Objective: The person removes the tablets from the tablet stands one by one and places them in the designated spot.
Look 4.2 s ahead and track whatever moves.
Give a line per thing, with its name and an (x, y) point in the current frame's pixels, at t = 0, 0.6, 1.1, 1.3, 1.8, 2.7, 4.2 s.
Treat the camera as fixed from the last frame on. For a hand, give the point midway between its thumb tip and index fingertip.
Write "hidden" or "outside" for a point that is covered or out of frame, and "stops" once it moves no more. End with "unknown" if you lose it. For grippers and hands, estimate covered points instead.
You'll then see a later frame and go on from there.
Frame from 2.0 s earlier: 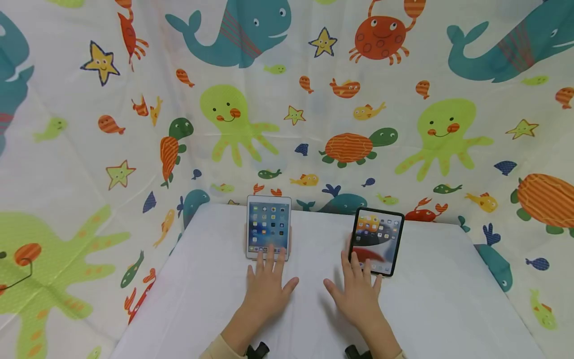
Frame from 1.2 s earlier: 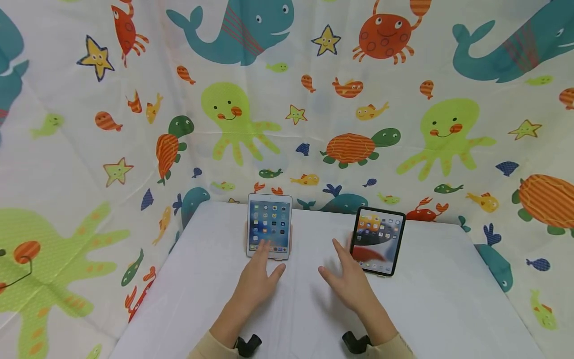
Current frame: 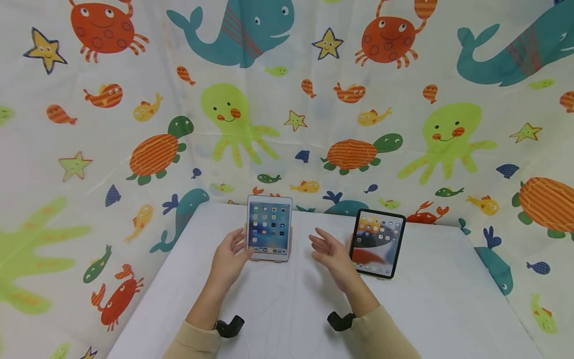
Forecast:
left hand: (242, 238) (234, 230) (234, 219) (235, 216) (240, 209) (242, 194) (241, 206)
right hand: (308, 239) (301, 231) (298, 225) (296, 221) (294, 212) (291, 198) (285, 209)

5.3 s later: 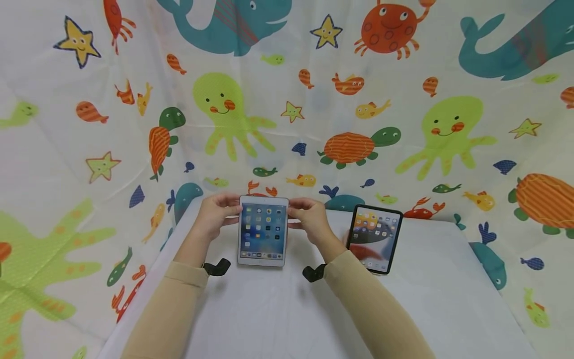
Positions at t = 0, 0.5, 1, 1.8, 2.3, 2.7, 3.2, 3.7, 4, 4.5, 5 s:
white tablet: (263, 230) (262, 239) (262, 252) (259, 277) (258, 292) (257, 299) (258, 304) stops
left hand: (236, 202) (237, 208) (237, 219) (235, 243) (236, 257) (235, 266) (236, 270) (235, 271) (234, 272) (233, 271) (229, 268)
right hand: (281, 205) (281, 210) (282, 222) (279, 245) (279, 261) (278, 268) (278, 273) stops

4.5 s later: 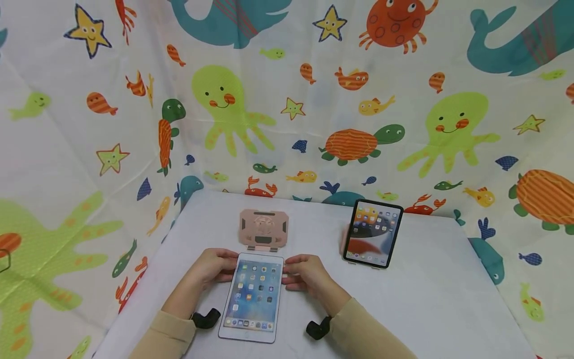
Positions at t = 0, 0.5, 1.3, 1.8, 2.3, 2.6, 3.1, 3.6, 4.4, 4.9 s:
white tablet: (255, 295) (254, 295) (256, 309) stops
left hand: (234, 262) (230, 260) (223, 265) (222, 261) (232, 258) (240, 256) (256, 253) (274, 252) (295, 250) (304, 247)
right hand: (279, 267) (281, 266) (282, 274) (282, 273) (290, 272) (302, 270) (327, 267) (354, 266) (387, 266) (401, 260)

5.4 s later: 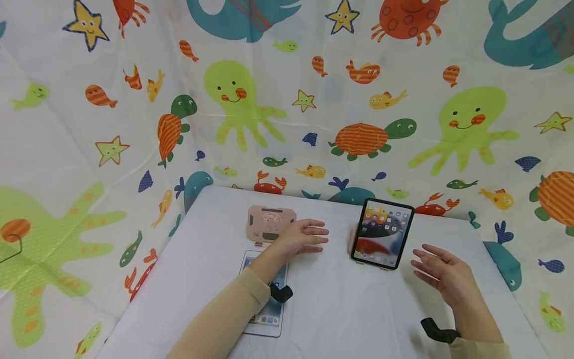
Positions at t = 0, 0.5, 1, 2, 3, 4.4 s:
left hand: (320, 231) (330, 228) (338, 228) (353, 222) (361, 212) (365, 211)
right hand: (417, 248) (421, 240) (423, 235) (416, 219) (412, 214) (412, 219)

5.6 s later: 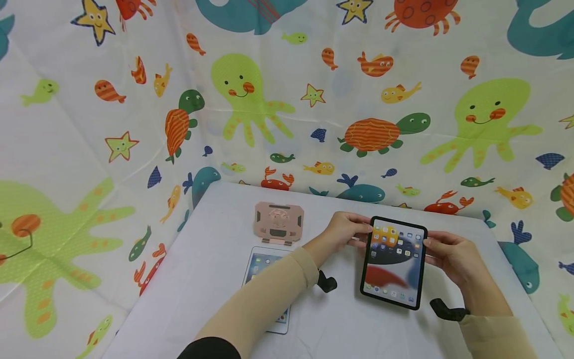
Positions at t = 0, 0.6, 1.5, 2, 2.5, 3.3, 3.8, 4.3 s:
black tablet: (394, 262) (392, 282) (388, 304) (388, 310) (385, 311) stops
left hand: (370, 226) (367, 245) (362, 267) (362, 273) (360, 274) (355, 276) stops
right hand: (420, 236) (416, 255) (410, 279) (409, 286) stops

